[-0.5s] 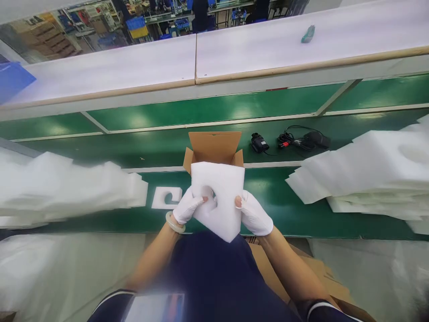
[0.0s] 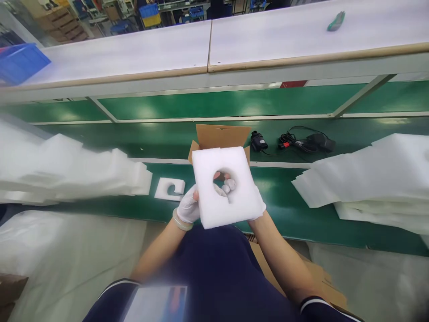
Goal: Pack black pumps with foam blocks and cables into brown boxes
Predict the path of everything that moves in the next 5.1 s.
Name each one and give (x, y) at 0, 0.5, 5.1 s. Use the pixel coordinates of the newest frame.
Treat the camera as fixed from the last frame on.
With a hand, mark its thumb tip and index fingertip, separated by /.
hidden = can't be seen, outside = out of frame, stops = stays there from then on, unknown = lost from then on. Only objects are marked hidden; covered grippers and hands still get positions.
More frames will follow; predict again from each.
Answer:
thick white foam block: (226, 186) (247, 184) hidden
slotted white foam block: (170, 189) (170, 189) (223, 177)
left hand: (197, 190)/(218, 181) (251, 216)/(247, 192) unknown
right hand: (241, 167)/(222, 177) (269, 186)/(255, 174) (265, 203)/(240, 173)

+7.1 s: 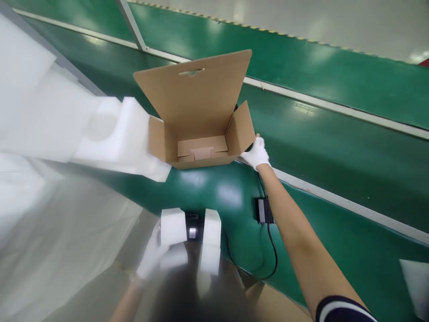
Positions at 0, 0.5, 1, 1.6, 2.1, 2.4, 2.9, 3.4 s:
open brown cardboard box: (199, 121) (199, 121) (199, 121) (199, 121) (199, 121) (194, 124) (218, 143) (218, 143)
thick white foam block: (173, 234) (183, 229) (193, 224) (195, 227) (194, 219) (197, 218) (195, 206) (202, 215)
slotted white foam block: (211, 240) (222, 237) (233, 234) (232, 233) (223, 219) (227, 221) (227, 215) (223, 210)
black pump: (193, 229) (203, 225) (214, 221) (213, 221) (209, 211) (212, 212) hidden hidden
black controller with red connector: hidden (355, 150) (406, 252) (301, 220) stops

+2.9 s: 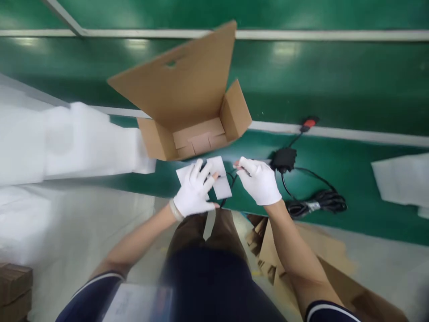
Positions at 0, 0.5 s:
thick white foam block: (188, 177) (195, 182)
left hand: (219, 210)/(219, 176) (226, 201)/(228, 172)
right hand: (236, 172)/(233, 171) (227, 199)/(229, 192)

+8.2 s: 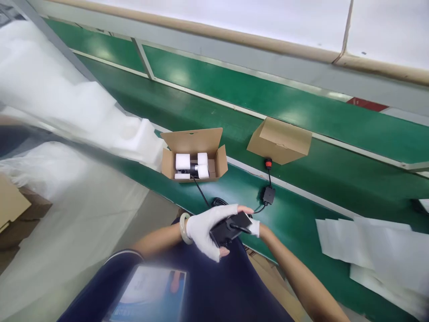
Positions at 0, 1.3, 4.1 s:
coiled black cable: hidden (212, 230) (236, 176)
left hand: (226, 257)/(250, 212) (246, 228)/(245, 221) unknown

